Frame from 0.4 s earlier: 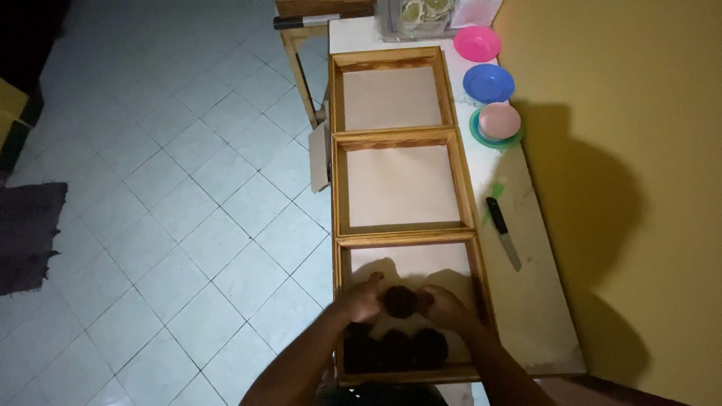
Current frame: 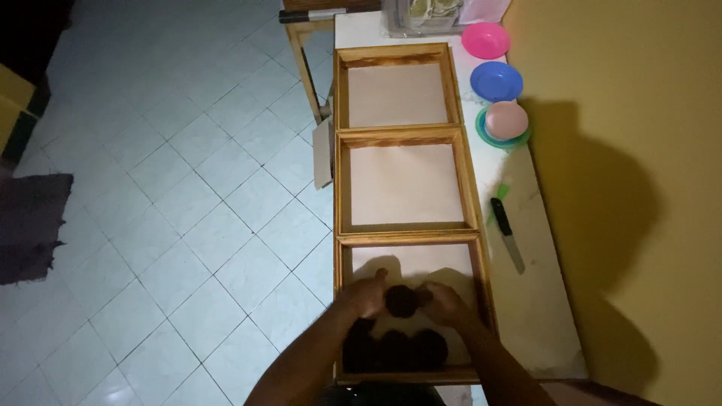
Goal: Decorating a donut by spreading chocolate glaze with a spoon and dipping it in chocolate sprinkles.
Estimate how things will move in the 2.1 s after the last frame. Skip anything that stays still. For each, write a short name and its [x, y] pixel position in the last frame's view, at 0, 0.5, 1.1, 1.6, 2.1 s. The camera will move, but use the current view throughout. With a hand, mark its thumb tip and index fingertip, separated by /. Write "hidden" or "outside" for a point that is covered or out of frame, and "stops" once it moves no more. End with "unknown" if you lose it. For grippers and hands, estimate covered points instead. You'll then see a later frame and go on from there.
left hand: [377, 304]/[384, 271] [325, 318]/[329, 279] [277, 375]/[275, 336] [276, 379]/[273, 343] [271, 388]/[266, 351]
right hand: [426, 290]/[417, 293] [419, 299]/[403, 290] [412, 303]/[397, 292] [398, 301]/[389, 293] [411, 300]/[395, 288]

